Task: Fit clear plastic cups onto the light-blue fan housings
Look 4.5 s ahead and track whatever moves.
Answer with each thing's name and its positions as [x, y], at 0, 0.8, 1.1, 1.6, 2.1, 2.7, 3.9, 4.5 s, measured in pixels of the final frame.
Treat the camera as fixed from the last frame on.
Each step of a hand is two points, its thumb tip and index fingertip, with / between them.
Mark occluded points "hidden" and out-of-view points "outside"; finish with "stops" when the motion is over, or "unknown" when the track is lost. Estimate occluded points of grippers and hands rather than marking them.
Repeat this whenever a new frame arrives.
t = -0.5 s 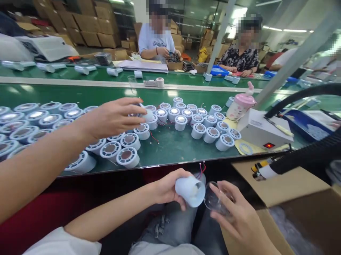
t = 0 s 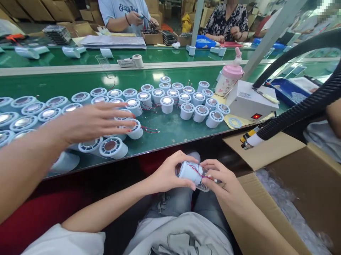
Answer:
light-blue fan housing with wires: [191, 173] [191, 180] [192, 173] [194, 178] [235, 153] [229, 158] [218, 175] [213, 182]
clear plastic cup: [199, 182] [196, 183] [197, 175] [199, 180] [239, 157] [235, 164] [225, 179] [220, 185]
left hand: [198, 189]/[197, 165] [193, 202]/[201, 171] [194, 191]/[197, 163] [191, 199]/[200, 161] [238, 153]/[238, 146] [231, 159]/[231, 149] [217, 191]/[224, 163] [206, 205]/[225, 168]
right hand: [204, 178]/[207, 188] [204, 172]/[207, 187] [202, 188]/[200, 175] [203, 193]/[203, 174] [237, 164]/[243, 157] [233, 176]/[241, 162] [225, 192]/[230, 175] [223, 198]/[224, 176]

